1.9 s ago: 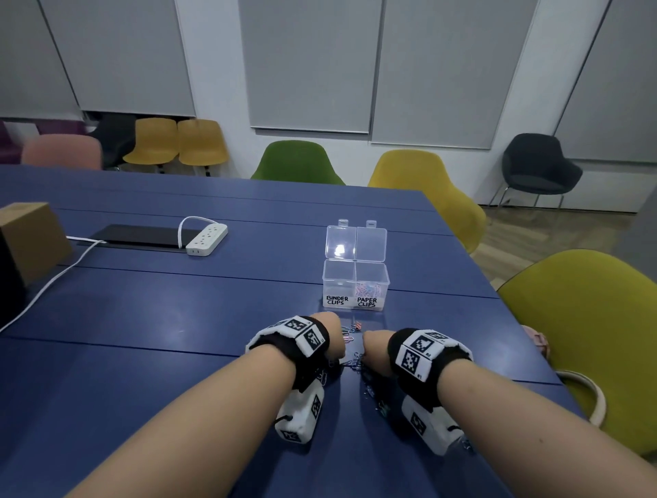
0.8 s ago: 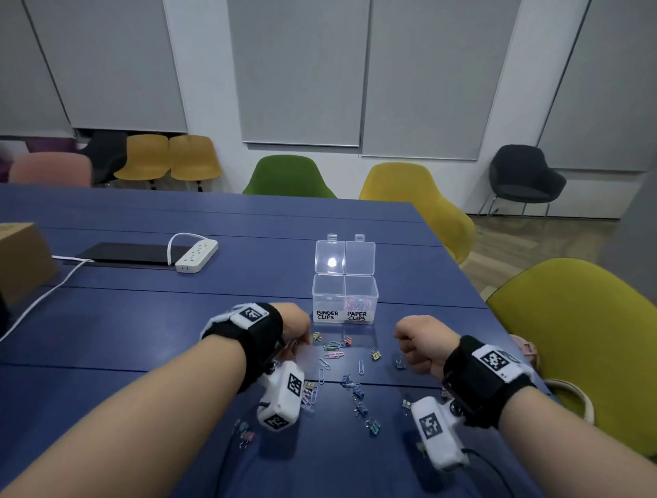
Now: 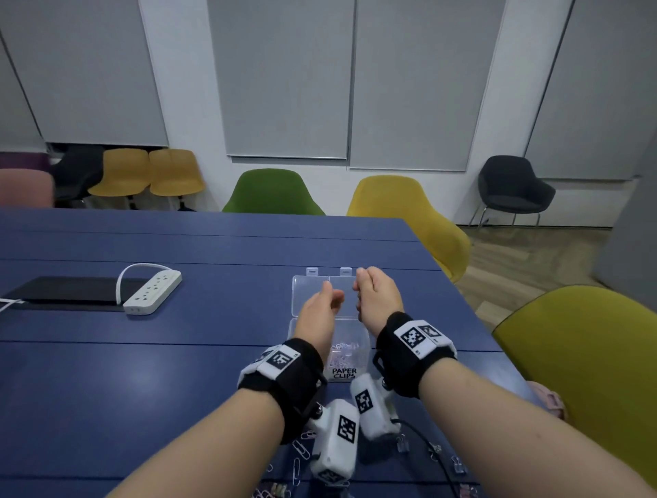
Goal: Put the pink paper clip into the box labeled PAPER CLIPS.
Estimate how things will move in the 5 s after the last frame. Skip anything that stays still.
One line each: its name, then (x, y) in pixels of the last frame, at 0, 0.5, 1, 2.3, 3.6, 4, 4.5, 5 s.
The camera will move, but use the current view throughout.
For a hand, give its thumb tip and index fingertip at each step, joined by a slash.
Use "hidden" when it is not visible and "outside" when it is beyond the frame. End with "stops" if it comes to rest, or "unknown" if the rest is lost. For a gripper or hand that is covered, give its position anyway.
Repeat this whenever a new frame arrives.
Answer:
left hand: (325, 284)/(345, 292) (301, 379)/(312, 384) (313, 446)/(318, 427) (297, 444)/(301, 437) (220, 458)/(232, 448) outside outside outside
right hand: (358, 268)/(357, 291) (359, 309)/(363, 323) (337, 467)/(346, 443) (417, 453)/(402, 466) outside/(338, 475) (316, 484)/(321, 491) outside outside

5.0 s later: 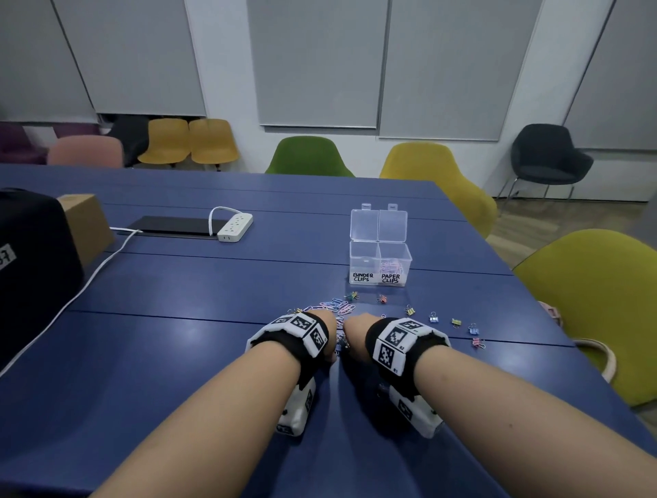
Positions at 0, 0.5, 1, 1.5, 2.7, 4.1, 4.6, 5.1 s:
small bunch of pastel paper clips: hidden hidden (302, 309) hidden (296, 291) hidden (313, 281) (355, 261)
pink paper clip: hidden hidden hidden hidden hidden hidden (389, 280) (447, 300)
left hand: (333, 360)/(323, 342) (332, 347)/(320, 351) (312, 294)/(316, 293) (330, 337)/(316, 327) (304, 283)/(296, 284) (326, 320)/(324, 321) (318, 273)/(311, 273) (363, 261)/(365, 260)
right hand: (352, 348)/(353, 341) (376, 344)/(378, 344) (388, 307)/(385, 307) (374, 316)/(385, 317) (384, 300)/(396, 298) (357, 318)/(358, 314) (384, 282)/(388, 275) (439, 296)/(428, 296)

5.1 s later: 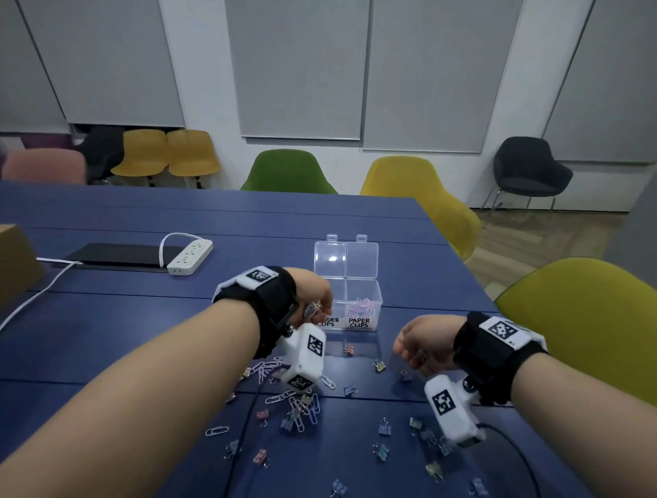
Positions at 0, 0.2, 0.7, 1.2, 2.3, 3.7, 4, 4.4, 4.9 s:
small bunch of pastel paper clips: (312, 310) (343, 289) hidden hidden hidden hidden hidden hidden hidden
left hand: (322, 309)/(324, 308) (352, 270)/(355, 273) (327, 246)/(338, 258) (254, 369)/(257, 357) (270, 381)/(267, 377) (270, 366)/(263, 363) (266, 358)/(259, 376) (253, 354)/(256, 357) (252, 360)/(256, 354)
right hand: (412, 350)/(399, 352) (418, 310)/(403, 309) (376, 277)/(360, 269) (310, 325)/(293, 321) (327, 350)/(320, 353) (304, 387)/(313, 375) (309, 385)/(316, 367) (320, 377)/(321, 357) (327, 376)/(325, 373)

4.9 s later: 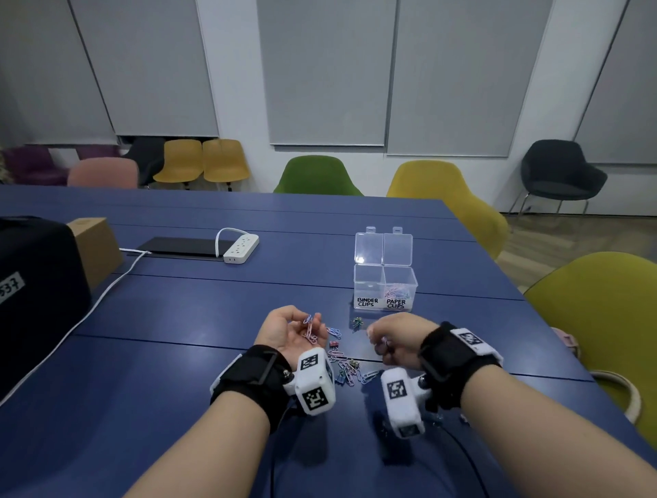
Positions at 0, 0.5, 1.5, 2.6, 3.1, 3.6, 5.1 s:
bunch of pink paper clips: (309, 330) hidden hidden (296, 337) hidden hidden hidden
small bunch of pastel paper clips: (386, 342) hidden hidden hidden hidden hidden (409, 348)
left hand: (313, 322)/(316, 317) (340, 350)/(337, 344) (342, 368)/(327, 341) (302, 322)/(311, 323) (310, 357)/(307, 357) (319, 338)/(316, 340) (350, 377)/(334, 357)
right hand: (373, 340)/(372, 337) (371, 362)/(376, 359) (370, 397)/(384, 388) (369, 363)/(349, 358) (384, 374)/(354, 372) (382, 371)/(377, 373) (399, 334)/(398, 335)

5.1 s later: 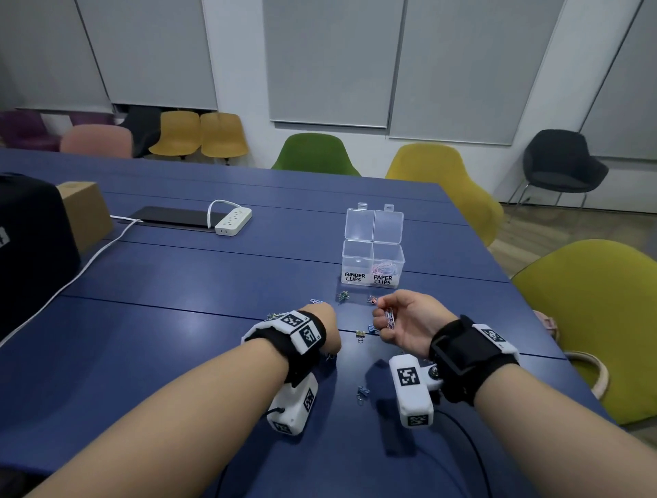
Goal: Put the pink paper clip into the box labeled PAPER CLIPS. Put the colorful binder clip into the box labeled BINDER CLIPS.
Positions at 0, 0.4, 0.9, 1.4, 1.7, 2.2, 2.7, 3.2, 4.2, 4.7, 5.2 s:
bunch of pink paper clips: hidden hidden hidden hidden (254, 323) (293, 334) hidden hidden (325, 271) (372, 239) hidden
small bunch of pastel paper clips: (390, 318) (371, 313) (349, 307) (329, 302) (357, 299) hidden hidden hidden hidden hidden hidden
teal binder clip: hidden hidden (295, 309) (296, 307) (273, 300) (316, 316) (309, 330) hidden hidden hidden hidden
left hand: (332, 344)/(319, 326) (311, 326)/(306, 327) (291, 314)/(284, 313) (291, 312)/(285, 313) (271, 305)/(266, 307) (311, 319)/(315, 322) (310, 336)/(312, 334) (251, 312)/(243, 319) (330, 258)/(334, 260) (368, 210)/(380, 224) (366, 231)/(365, 233)
right hand: (381, 305)/(381, 305) (338, 297)/(337, 299) (317, 309)/(322, 304) (329, 295)/(332, 298) (351, 296)/(356, 294) (334, 309)/(338, 318) (312, 331)/(323, 326) (347, 321)/(361, 334) (432, 252)/(424, 248) (421, 240)/(416, 238) (481, 287)/(480, 289)

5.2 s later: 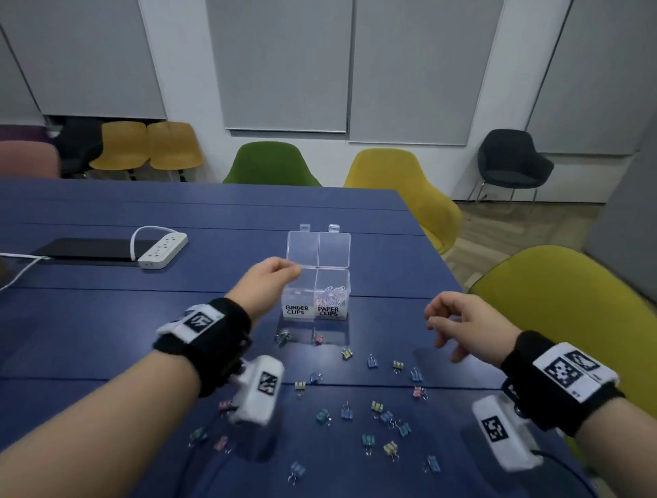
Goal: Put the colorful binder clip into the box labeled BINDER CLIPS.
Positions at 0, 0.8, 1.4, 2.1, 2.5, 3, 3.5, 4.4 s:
yellow binder clips: (199, 386) (199, 386) (205, 368) (214, 346) (244, 300) (271, 260) hidden hidden
left hand: (299, 265)/(300, 266) (227, 399)/(225, 373) (218, 390)/(219, 392) (217, 335)/(215, 342) (238, 359)/(235, 353) (273, 237)/(273, 252) (271, 250)/(275, 255) (291, 341)/(296, 345)
right hand: (431, 320)/(430, 323) (386, 435)/(377, 414) (373, 418)/(376, 406) (364, 383)/(353, 371) (347, 306)/(337, 312) (324, 256)/(316, 254) (405, 330)/(409, 324) (361, 364)/(358, 360)

